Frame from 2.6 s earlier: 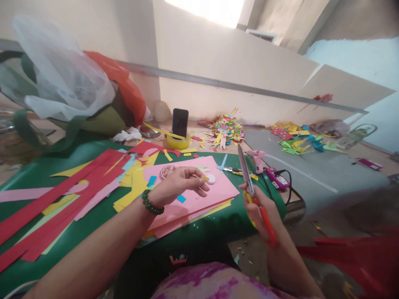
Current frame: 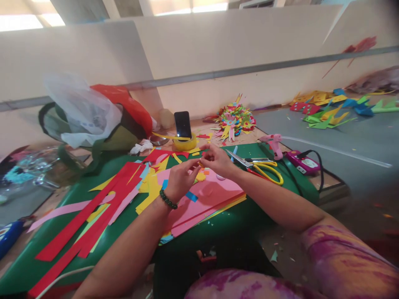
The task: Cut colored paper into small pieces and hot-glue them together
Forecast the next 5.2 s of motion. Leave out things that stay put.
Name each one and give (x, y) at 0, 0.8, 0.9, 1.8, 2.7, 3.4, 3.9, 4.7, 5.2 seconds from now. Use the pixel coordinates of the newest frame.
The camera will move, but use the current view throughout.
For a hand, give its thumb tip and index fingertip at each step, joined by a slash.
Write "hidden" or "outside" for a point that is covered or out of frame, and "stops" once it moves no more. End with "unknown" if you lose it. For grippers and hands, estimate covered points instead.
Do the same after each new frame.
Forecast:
small yellow paper piece: (199, 163) (199, 161) (198, 163) (197, 165) (198, 159) (202, 162) (200, 165) (198, 178) (198, 178)
left hand: (199, 167)/(202, 161) (196, 166)/(200, 163) (196, 166)/(200, 162) (200, 161)/(198, 165) (199, 161)/(195, 161) (200, 165)/(203, 162) (201, 163)/(199, 163) (188, 156)/(183, 155) (192, 173)/(196, 173)
right hand: (200, 161)/(200, 151) (198, 164)/(197, 152) (197, 166)/(196, 152) (198, 164)/(198, 149) (198, 157)/(202, 147) (197, 160)/(201, 149) (197, 162)/(198, 148) (202, 159)/(198, 152) (206, 163)/(201, 165)

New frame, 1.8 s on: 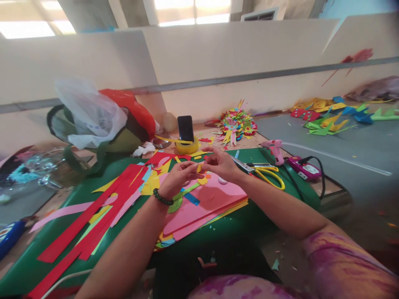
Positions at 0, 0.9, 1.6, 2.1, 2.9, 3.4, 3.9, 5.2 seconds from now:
small yellow paper piece: (199, 169) (201, 162) (204, 166) (202, 169) (200, 181) stops
small orange paper piece: hidden hidden hidden hidden (200, 175) (201, 173) (199, 174) (200, 167)
left hand: (203, 165)/(200, 168) (202, 164)/(198, 165) (203, 169)/(205, 166) (204, 167)/(202, 167) (191, 160)/(186, 159) (194, 176)/(198, 176) (195, 177)/(197, 175) (203, 167)/(203, 169)
right hand: (200, 167)/(201, 152) (201, 161)/(205, 151) (200, 163)/(204, 152) (200, 165)/(200, 152) (204, 163)/(200, 155) (208, 167)/(203, 169) (204, 170)/(202, 171) (199, 166)/(201, 168)

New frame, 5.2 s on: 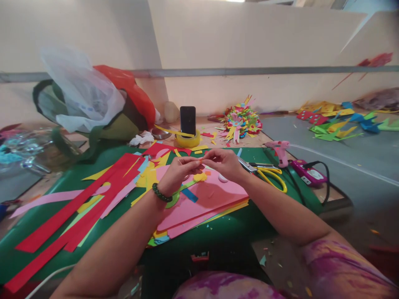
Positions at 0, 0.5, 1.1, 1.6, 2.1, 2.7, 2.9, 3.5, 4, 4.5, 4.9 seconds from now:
red and yellow handled scissors: (261, 172) (261, 172) (254, 176) (278, 184) (237, 213) (234, 214) (234, 214) (235, 216) (237, 216) stops
small orange paper piece: (202, 162) (202, 162) (199, 161) (202, 164) (208, 170) (208, 173) stops
left hand: (205, 162)/(204, 164) (206, 162)/(204, 165) (205, 161)/(197, 162) (207, 164)/(202, 163) (211, 169)/(208, 169) (214, 171)/(210, 172) (214, 172)/(209, 173) (214, 174)/(210, 174) (213, 177)/(208, 176) stops
right hand: (201, 161)/(203, 163) (201, 161)/(203, 164) (262, 183)/(258, 173) (270, 196)/(273, 166) (221, 225)/(222, 187) (231, 240)/(219, 198) (233, 242)/(218, 199) (231, 233)/(217, 201) (228, 222)/(219, 200) (233, 221)/(220, 200) (239, 242)/(221, 204)

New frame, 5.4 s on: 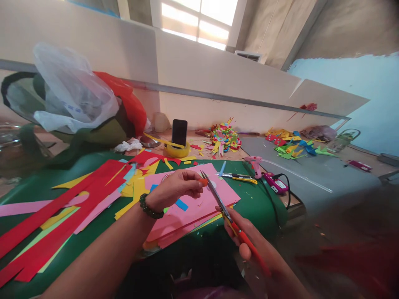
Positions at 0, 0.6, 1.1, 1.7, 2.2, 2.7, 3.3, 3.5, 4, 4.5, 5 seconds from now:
red and yellow handled scissors: (232, 222) (233, 223) (235, 223) (241, 216) (240, 186) (240, 204) (234, 217) (234, 217) (235, 219) stops
small orange paper piece: (204, 182) (204, 185) (205, 184) (204, 190) (211, 194) (207, 181) stops
left hand: (210, 186)/(203, 187) (211, 189)/(206, 190) (210, 187)/(203, 187) (212, 190)/(202, 189) (216, 201)/(210, 201) (214, 185)/(208, 187) (213, 183)/(208, 185) (213, 185)/(207, 186) (213, 185)/(207, 186) (212, 184)/(206, 185) (211, 181)/(204, 183)
right hand: (249, 254)/(212, 215) (243, 246)/(214, 215) (250, 250)/(215, 217) (240, 234)/(221, 207) (212, 192)/(219, 175) (244, 232)/(218, 195) (239, 246)/(214, 212) (236, 243)/(214, 212) (238, 247)/(216, 214) (240, 251)/(218, 217) (239, 248)/(218, 217)

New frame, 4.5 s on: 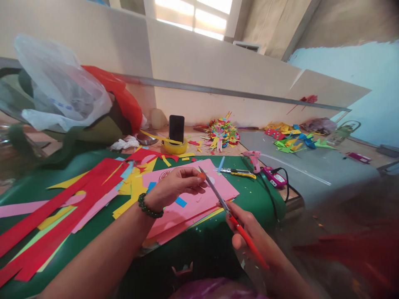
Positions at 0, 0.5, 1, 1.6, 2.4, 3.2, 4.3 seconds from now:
red and yellow handled scissors: (232, 218) (233, 218) (234, 219) (240, 217) (237, 182) (242, 181) (242, 181)
small orange paper piece: (202, 177) (201, 176) (201, 176) (200, 178) (194, 172) (183, 170) (185, 172)
left hand: (209, 180)/(203, 181) (207, 178)/(201, 179) (207, 177)/(199, 180) (204, 178)/(200, 181) (190, 167)/(193, 168) (181, 169)/(183, 169) (185, 173)/(184, 174)
right hand: (237, 247)/(216, 213) (236, 244)/(216, 213) (240, 246)/(217, 213) (233, 225)/(222, 207) (231, 182)/(233, 174) (184, 176)/(184, 173) (196, 168)/(191, 166)

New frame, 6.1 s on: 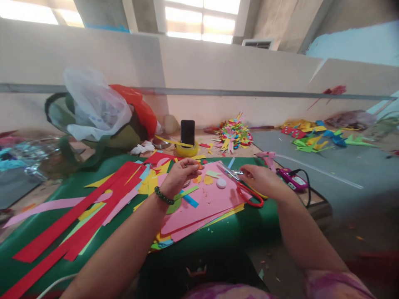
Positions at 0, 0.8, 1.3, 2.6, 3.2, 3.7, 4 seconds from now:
red and yellow handled scissors: (246, 188) (262, 194) (236, 212) (241, 216) (243, 217) (245, 218) (246, 219)
small orange paper piece: (201, 167) (210, 181) stops
left hand: (204, 165)/(196, 165) (214, 173)/(210, 176) (217, 179)/(214, 181) (219, 180)/(211, 182) stops
right hand: (238, 177)/(238, 175) (271, 216)/(246, 183) (226, 232)/(223, 202) (250, 242)/(225, 205) (250, 246)/(227, 208) (252, 249)/(229, 214) (252, 248)/(232, 218)

